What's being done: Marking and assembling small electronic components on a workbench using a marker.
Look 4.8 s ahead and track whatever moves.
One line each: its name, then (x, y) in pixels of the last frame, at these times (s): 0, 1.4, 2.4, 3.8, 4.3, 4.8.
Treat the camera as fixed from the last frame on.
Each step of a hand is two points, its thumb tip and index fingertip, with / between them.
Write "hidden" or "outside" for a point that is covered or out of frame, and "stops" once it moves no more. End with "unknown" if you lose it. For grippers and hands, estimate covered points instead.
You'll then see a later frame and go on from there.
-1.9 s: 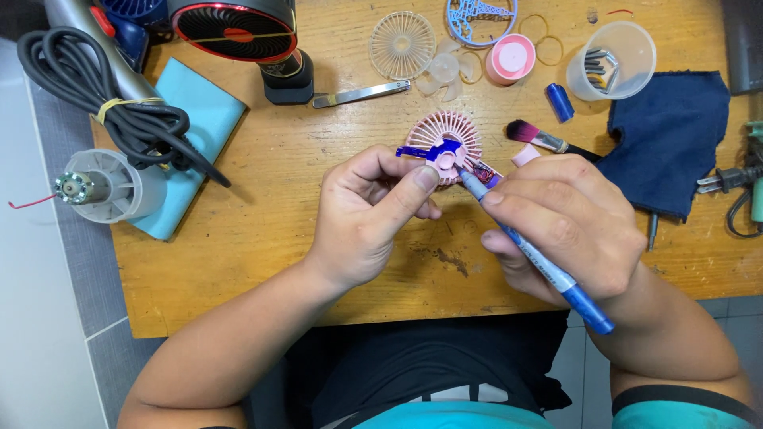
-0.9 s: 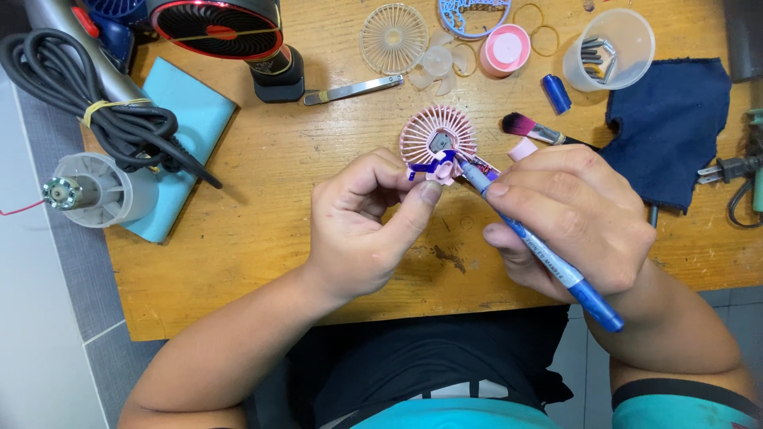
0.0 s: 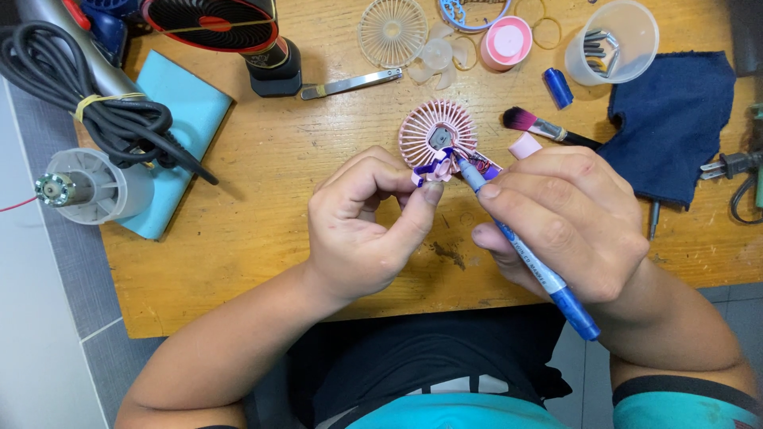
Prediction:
blue marker pen: (526, 247) (599, 217) (513, 236) (519, 184) (540, 187) (591, 201)
small pink and blue plastic motor mount: (436, 168) (439, 164) (429, 155) (453, 182) (463, 188) (449, 192)
left hand: (435, 184)/(418, 197) (431, 176)/(416, 185) (423, 175)/(408, 183) (438, 199)/(430, 198) (454, 216)/(445, 159) (443, 217)/(437, 167)
right hand: (481, 233)/(487, 195) (545, 209)/(531, 170) (468, 226)/(476, 188) (450, 205)/(490, 173) (476, 211)/(520, 164) (528, 230)/(546, 156)

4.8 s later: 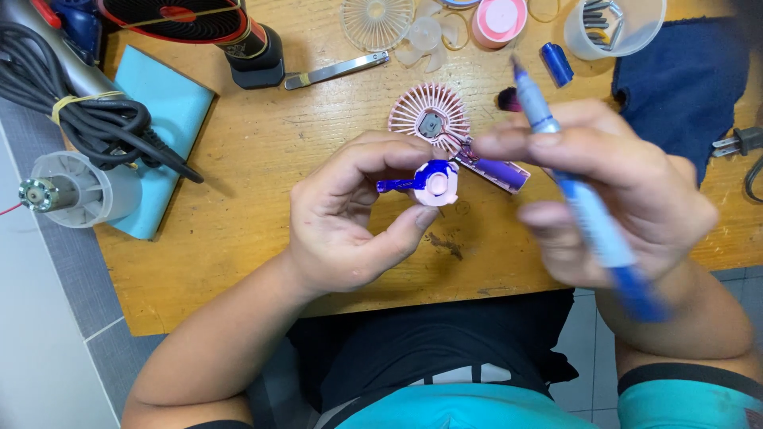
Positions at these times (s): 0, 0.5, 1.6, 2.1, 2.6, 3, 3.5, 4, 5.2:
blue marker pen: (582, 191) (571, 270) (572, 280) (571, 281) (569, 279) (569, 280) (572, 285) (588, 290) (596, 287)
right hand: (516, 223)/(534, 143) (514, 273)/(511, 213) (511, 270)/(507, 219) (513, 271)/(508, 220) (513, 272)/(511, 219) (512, 272)/(511, 220) (514, 276)/(512, 224) (529, 281)/(519, 228) (532, 283)/(527, 227)

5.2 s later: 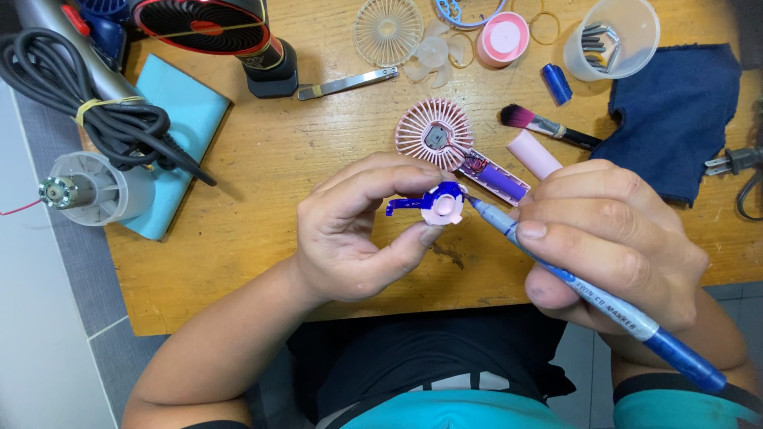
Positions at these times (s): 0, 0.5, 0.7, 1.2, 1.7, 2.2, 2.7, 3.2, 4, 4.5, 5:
blue marker pen: (593, 290) (586, 293) (592, 298) (611, 296) (603, 292) (598, 292) (587, 297) (592, 299) (607, 290) stops
right hand: (533, 284)/(528, 232) (529, 290)/(522, 234) (532, 299)/(523, 240) (544, 293)/(523, 240) (543, 289)/(527, 232) (536, 287)/(525, 233) (528, 296)/(519, 240) (529, 299)/(515, 243) (543, 289)/(522, 234) (545, 287)/(524, 235) (550, 284)/(526, 233)

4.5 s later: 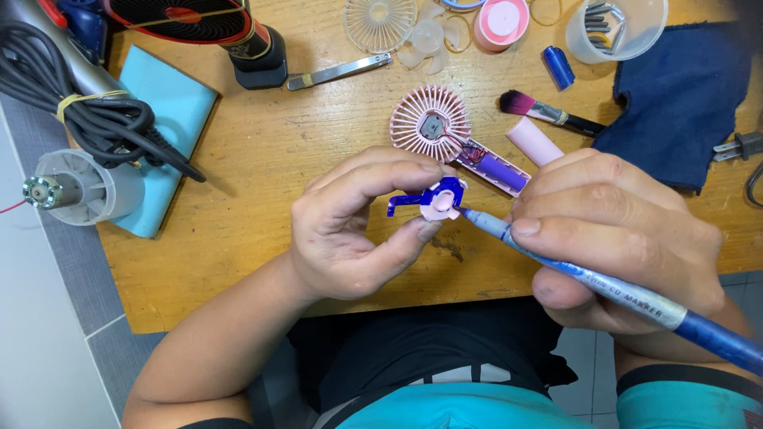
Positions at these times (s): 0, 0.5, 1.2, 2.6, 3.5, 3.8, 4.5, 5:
blue marker pen: (613, 290) (614, 286) (611, 284) (532, 193) (542, 206) (544, 188) (550, 171) (546, 187)
small pink and blue plastic motor mount: (440, 199) (442, 199) (441, 198) (451, 209) (461, 193) (460, 189) (460, 185) (456, 198)
left hand: (432, 219)/(431, 174) (435, 220)/(434, 177) (434, 220)/(433, 174) (451, 226)/(435, 213) (445, 211)/(445, 154) (444, 205)/(442, 156) (445, 205)/(441, 158) (444, 219)/(448, 170)
right hand: (544, 285)/(522, 229) (549, 282)/(524, 227) (542, 286)/(520, 226) (466, 243)/(491, 177) (474, 212)/(501, 188) (477, 216)/(510, 170) (476, 210)/(520, 154) (477, 224)/(514, 171)

